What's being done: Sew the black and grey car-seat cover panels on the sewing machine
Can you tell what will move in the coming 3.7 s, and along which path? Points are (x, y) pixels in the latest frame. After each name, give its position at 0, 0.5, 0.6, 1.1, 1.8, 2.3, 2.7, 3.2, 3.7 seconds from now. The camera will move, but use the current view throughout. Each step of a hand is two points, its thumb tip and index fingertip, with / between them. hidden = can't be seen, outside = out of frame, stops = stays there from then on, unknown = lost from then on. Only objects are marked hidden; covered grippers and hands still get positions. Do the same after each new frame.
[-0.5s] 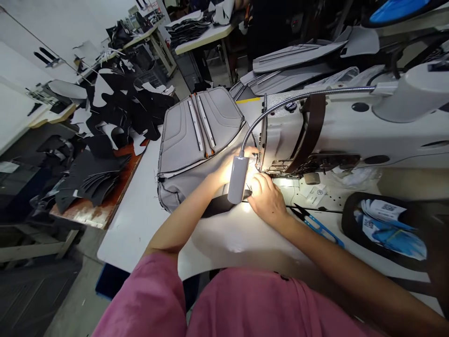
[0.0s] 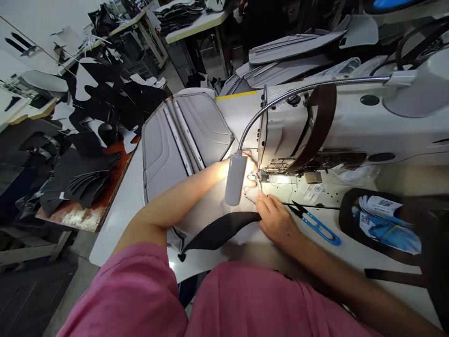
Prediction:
right hand: (263, 212)/(256, 211) (259, 208)/(257, 209) (260, 203)/(259, 205) (268, 198)/(263, 202) (270, 198)/(264, 201) (280, 198)/(271, 188) (264, 186)/(262, 189) (272, 191)/(267, 196) (272, 181)/(268, 182)

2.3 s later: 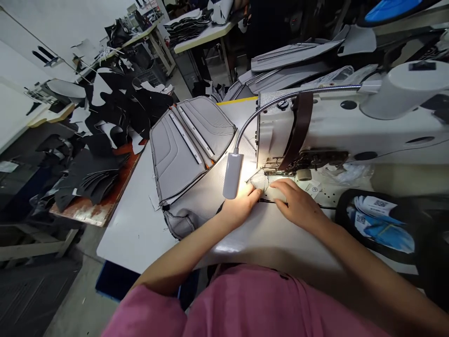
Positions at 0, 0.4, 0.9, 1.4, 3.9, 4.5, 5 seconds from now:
small white label: hidden hidden hidden hidden (348, 172) (274, 188) (265, 184)
left hand: (255, 197)/(260, 193) (251, 186)/(257, 181) (260, 190)/(258, 193) (262, 184)/(267, 179) (257, 190)/(260, 194) (260, 192)/(267, 188) (261, 191)/(265, 191)
right hand: (278, 196)/(269, 187) (263, 184)/(260, 188) (270, 189)/(265, 194) (270, 180)/(267, 182) (354, 175)/(348, 170) (278, 192)/(278, 186) (291, 196)/(284, 196)

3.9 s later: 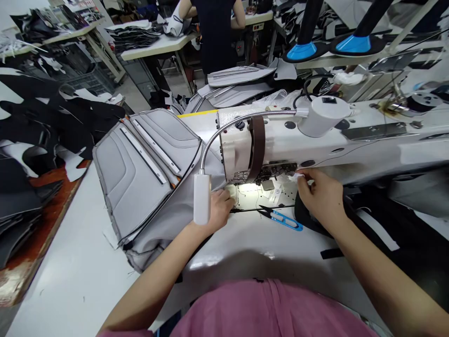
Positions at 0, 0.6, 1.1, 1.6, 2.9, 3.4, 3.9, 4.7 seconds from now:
small white label: (298, 176) (244, 198) (236, 196) (234, 193) hidden hidden hidden hidden
left hand: (230, 204)/(233, 206) (233, 204)/(239, 199) (233, 204)/(237, 202) (230, 205)/(236, 205) (229, 205)/(235, 200) (229, 206)/(237, 203) (233, 205)/(240, 201) (227, 200)/(235, 200)
right hand: (303, 178)/(298, 174) (249, 201)/(248, 195) (260, 204)/(255, 206) unknown

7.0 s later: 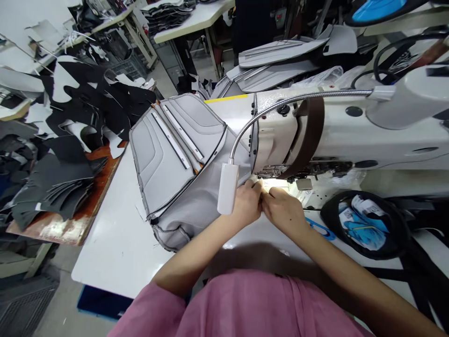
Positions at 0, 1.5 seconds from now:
left hand: (257, 200)/(260, 188) (250, 175)/(253, 167)
right hand: (264, 199)/(265, 200) (260, 195)/(258, 186)

